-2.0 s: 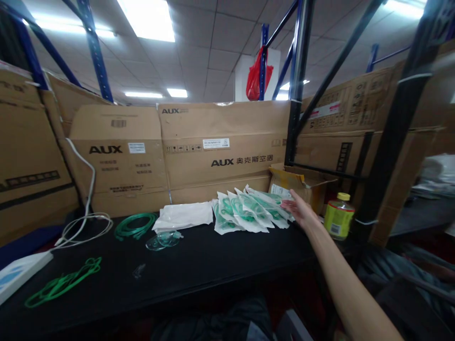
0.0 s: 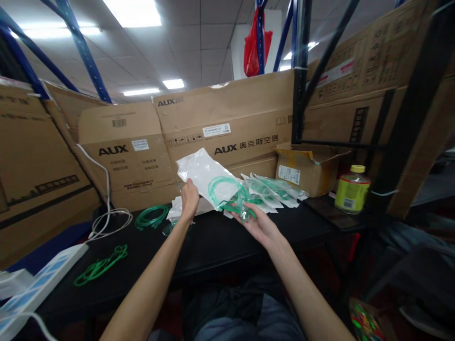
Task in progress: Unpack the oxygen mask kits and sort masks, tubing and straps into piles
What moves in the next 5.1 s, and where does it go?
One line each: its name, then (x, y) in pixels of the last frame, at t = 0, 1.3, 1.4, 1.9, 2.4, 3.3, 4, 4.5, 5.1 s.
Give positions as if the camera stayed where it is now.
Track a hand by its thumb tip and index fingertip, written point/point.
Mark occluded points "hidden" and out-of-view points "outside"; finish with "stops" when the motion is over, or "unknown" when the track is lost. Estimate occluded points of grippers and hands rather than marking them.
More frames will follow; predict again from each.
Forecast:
white and clear packaging pouch: (208, 177) (212, 196) (212, 198) (197, 202) stops
coiled green tubing: (226, 192) (239, 219) (237, 223) (233, 242) (228, 243) stops
clear green oxygen mask: (242, 211) (264, 226) (262, 228) (247, 229) (237, 220) (231, 223) (236, 222) (236, 220) (240, 227)
right hand: (243, 204)/(245, 201) (264, 219)/(261, 222) (259, 220)/(257, 224) (239, 224)/(239, 225) (230, 231)/(236, 221) (228, 225)/(233, 229) (235, 229)/(230, 217) (238, 224)/(228, 220) (236, 230)/(235, 229)

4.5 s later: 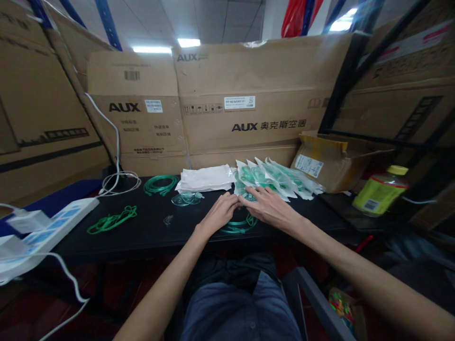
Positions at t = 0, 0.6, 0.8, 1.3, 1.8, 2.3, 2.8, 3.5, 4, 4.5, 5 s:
coiled green tubing: (237, 224) (238, 225) (240, 224) (236, 219) (233, 214) (236, 222) (236, 242) (235, 249) (212, 191) (157, 176) (161, 181)
clear green oxygen mask: (249, 201) (251, 208) (257, 207) (270, 213) (298, 243) (280, 259) (275, 263) (272, 273) (271, 269) stops
green elastic strap: hidden hidden (255, 223) (256, 224) (279, 257) (266, 268) (267, 267) (258, 273) stops
left hand: (239, 203)/(243, 209) (241, 206)/(245, 209) (243, 207)/(248, 209) (241, 206)/(246, 210) (230, 198)/(229, 197) (217, 210)/(219, 207) (230, 214)/(238, 212) (223, 223)/(223, 224) (194, 174)/(197, 176) (143, 165)/(139, 167) (157, 172)/(154, 169)
right hand: (251, 205)/(240, 199) (248, 210)/(245, 209) (249, 207)/(248, 214) (262, 216)/(260, 212) (289, 232)/(286, 231) (271, 255)/(269, 245) (260, 236)/(259, 257) (253, 249)/(254, 256) (254, 248)/(246, 249) (256, 249)/(248, 254) (255, 249)/(247, 257)

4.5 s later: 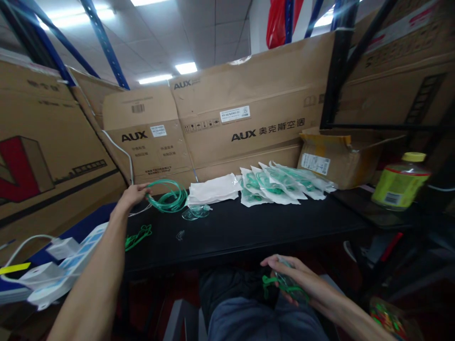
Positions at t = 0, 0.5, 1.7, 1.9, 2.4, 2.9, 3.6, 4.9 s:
clear green oxygen mask: (290, 281) (289, 280) (246, 215) (245, 212) (237, 210) (240, 217) (241, 218) (245, 211)
green elastic strap: (272, 282) (272, 281) (241, 225) (242, 220) (237, 214) (232, 226) (236, 229) (243, 225)
left hand: (154, 185)/(151, 187) (167, 189)/(164, 187) (239, 213)/(240, 211) (240, 218)/(238, 214) (239, 218)/(237, 220) (235, 213)/(237, 212) (239, 217)/(239, 219) (240, 219)/(241, 217)
right hand: (268, 258)/(262, 264) (267, 258)/(261, 267) (241, 200)/(234, 211) (242, 205)/(243, 199) (241, 218)/(238, 208) (239, 219)/(235, 215) (244, 217)/(239, 218) (246, 214)/(251, 210)

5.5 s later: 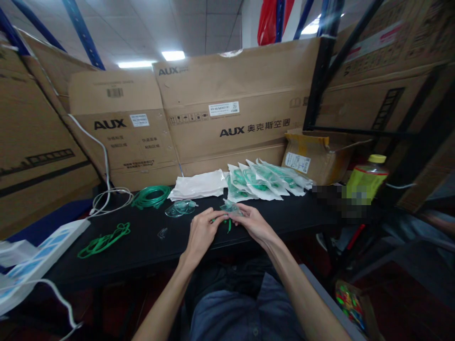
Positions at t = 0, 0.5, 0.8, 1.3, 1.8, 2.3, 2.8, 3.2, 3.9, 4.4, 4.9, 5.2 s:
clear green oxygen mask: (233, 208) (234, 209) (234, 209) (235, 209) (236, 210) (233, 211) (220, 209) (228, 211) (231, 217) (232, 219) stops
green elastic strap: (229, 224) (223, 221) (221, 222) (219, 227) (116, 229) (113, 237) stops
left hand: (224, 215)/(229, 215) (222, 214)/(227, 214) (220, 214)/(225, 213) (225, 218)/(230, 219) (120, 205)/(120, 205) (151, 204)/(153, 201) (214, 206)/(221, 208) (222, 208)/(228, 212) (223, 211)/(227, 210) (227, 215)/(226, 210) (228, 214)/(229, 216) (229, 215)/(230, 217)

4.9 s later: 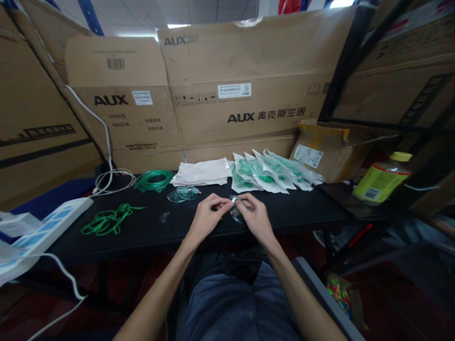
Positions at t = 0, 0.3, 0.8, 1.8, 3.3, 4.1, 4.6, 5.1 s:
clear green oxygen mask: (237, 208) (238, 208) (239, 208) (241, 201) (235, 208) (227, 200) (191, 188) (186, 188)
small clear plastic connector: hidden hidden hidden (227, 202) (167, 217) stops
left hand: (233, 203)/(233, 204) (233, 204)/(233, 205) (234, 203)/(234, 205) (232, 203)/(233, 196) (170, 223)/(169, 214) (171, 204)/(171, 198) (181, 192)/(185, 186) (180, 193)/(184, 187)
right hand: (236, 201)/(235, 202) (237, 202)/(234, 202) (237, 203)/(234, 202) (234, 206)/(235, 197) (231, 209)/(230, 204) (221, 209)/(221, 197) (194, 196)/(195, 182) (194, 190)/(191, 180)

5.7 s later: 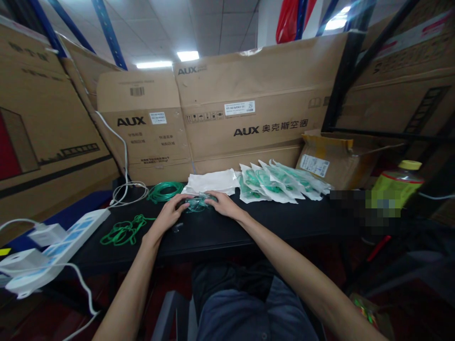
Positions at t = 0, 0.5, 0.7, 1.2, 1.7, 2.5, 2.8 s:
left hand: (191, 203)/(195, 198) (191, 204)/(196, 205) (190, 204)/(191, 197) (188, 203)/(190, 197) (182, 198)/(183, 193) (192, 201)/(194, 200) (220, 214)/(226, 215)
right hand: (205, 201)/(200, 194) (203, 206)/(199, 193) (202, 205)/(198, 193) (200, 206)/(193, 193) (217, 188)/(211, 182) (312, 171)/(307, 172) (310, 179)/(305, 179)

